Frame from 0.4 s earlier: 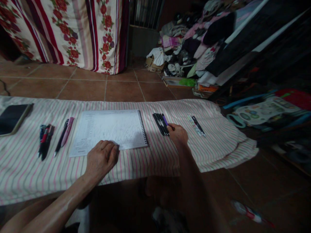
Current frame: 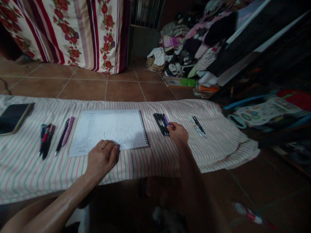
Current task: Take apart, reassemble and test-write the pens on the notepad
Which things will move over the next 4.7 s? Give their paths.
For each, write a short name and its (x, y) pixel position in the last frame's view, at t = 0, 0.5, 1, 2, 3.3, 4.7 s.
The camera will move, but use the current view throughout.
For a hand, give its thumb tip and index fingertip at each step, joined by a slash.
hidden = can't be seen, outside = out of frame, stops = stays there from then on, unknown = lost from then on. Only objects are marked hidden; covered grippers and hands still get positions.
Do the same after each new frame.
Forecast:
pink pen barrel: (69, 127) (69, 127) (69, 127) (69, 127) (74, 125) (93, 127)
left hand: (117, 147)/(117, 149) (117, 146)/(117, 149) (115, 145)/(117, 148) (75, 135)/(77, 131) (71, 135)/(70, 135) (107, 128)/(104, 127)
right hand: (169, 127)/(169, 124) (168, 127)/(168, 124) (167, 125)/(168, 122) (115, 133)/(113, 131) (118, 130)/(116, 127) (112, 129)/(111, 130)

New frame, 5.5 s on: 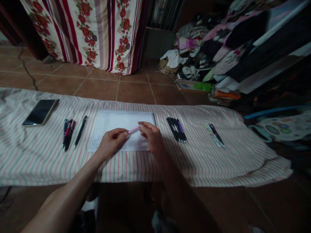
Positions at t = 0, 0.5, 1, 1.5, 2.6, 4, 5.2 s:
pink pen barrel: (135, 129) (132, 131) (131, 133) stops
left hand: (127, 134)/(128, 132) (127, 136)/(129, 131) (128, 135)/(129, 134) (127, 135)/(128, 136) (127, 135)/(129, 140) (131, 135)/(131, 141) (131, 137)/(131, 142)
right hand: (140, 126)/(138, 123) (134, 128)/(133, 128) (133, 129)/(133, 134) (133, 130)/(132, 134) (131, 130)/(132, 133) (133, 131)/(132, 132) (134, 131)/(133, 134)

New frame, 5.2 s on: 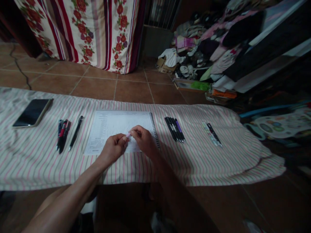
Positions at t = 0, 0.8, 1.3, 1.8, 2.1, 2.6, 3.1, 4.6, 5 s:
left hand: (128, 137)/(128, 143) (126, 138)/(128, 140) (129, 138)/(128, 145) (127, 139)/(127, 143) (126, 139)/(128, 141) (130, 139)/(129, 146) (126, 139)/(128, 141) (129, 139)/(130, 136) (127, 140)/(127, 135)
right hand: (132, 131)/(131, 134) (130, 131)/(132, 139) (131, 133)/(131, 136) (132, 130)/(133, 136) (131, 132)/(134, 139) (133, 132)/(135, 138) (130, 132)/(133, 138) (133, 131)/(134, 136) (139, 126)/(140, 133)

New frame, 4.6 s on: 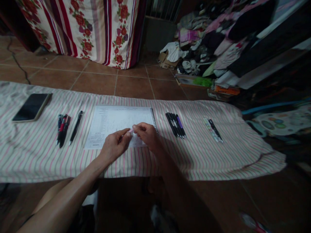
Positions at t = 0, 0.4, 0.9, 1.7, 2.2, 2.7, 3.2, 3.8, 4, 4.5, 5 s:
left hand: (129, 134)/(131, 132) (128, 135)/(127, 131) (126, 136)/(128, 135) (121, 134)/(123, 131) (123, 135)/(125, 133) (123, 134)/(125, 133) (122, 133)/(124, 131) (124, 133)/(125, 133) (124, 133)/(127, 134) stops
right hand: (133, 126)/(134, 131) (140, 121)/(141, 128) (140, 123)/(140, 129) (132, 124)/(132, 125) (136, 123)/(133, 120) (138, 122)/(133, 123) (129, 125)/(130, 128) (128, 126)/(130, 128) (128, 128)/(129, 129) (128, 127)/(131, 130) (129, 127)/(129, 125)

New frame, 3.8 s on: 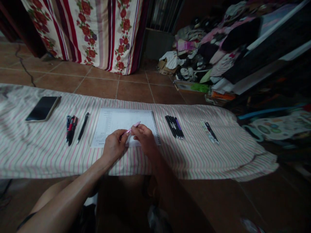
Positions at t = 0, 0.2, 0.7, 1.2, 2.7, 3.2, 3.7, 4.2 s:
left hand: (128, 133)/(129, 134) (128, 133)/(130, 134) (129, 133)/(130, 134) (129, 133)/(131, 136) (133, 133)/(133, 138) stops

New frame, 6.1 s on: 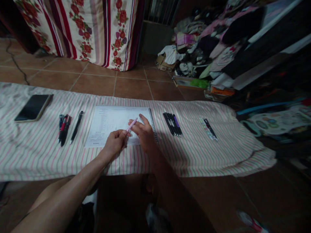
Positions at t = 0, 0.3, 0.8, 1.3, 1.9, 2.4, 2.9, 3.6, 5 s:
pink pen barrel: (133, 124) (135, 125) (136, 124) (138, 121) (143, 119) (144, 117) (147, 116) (146, 116) (148, 120)
right hand: (132, 124)/(138, 115) (131, 124)/(136, 117) (132, 124)/(133, 126) (137, 121)/(137, 118) (140, 118)/(141, 118) (141, 117)/(141, 118) (146, 114)/(146, 117) (146, 114)/(144, 117) (148, 122)/(148, 121)

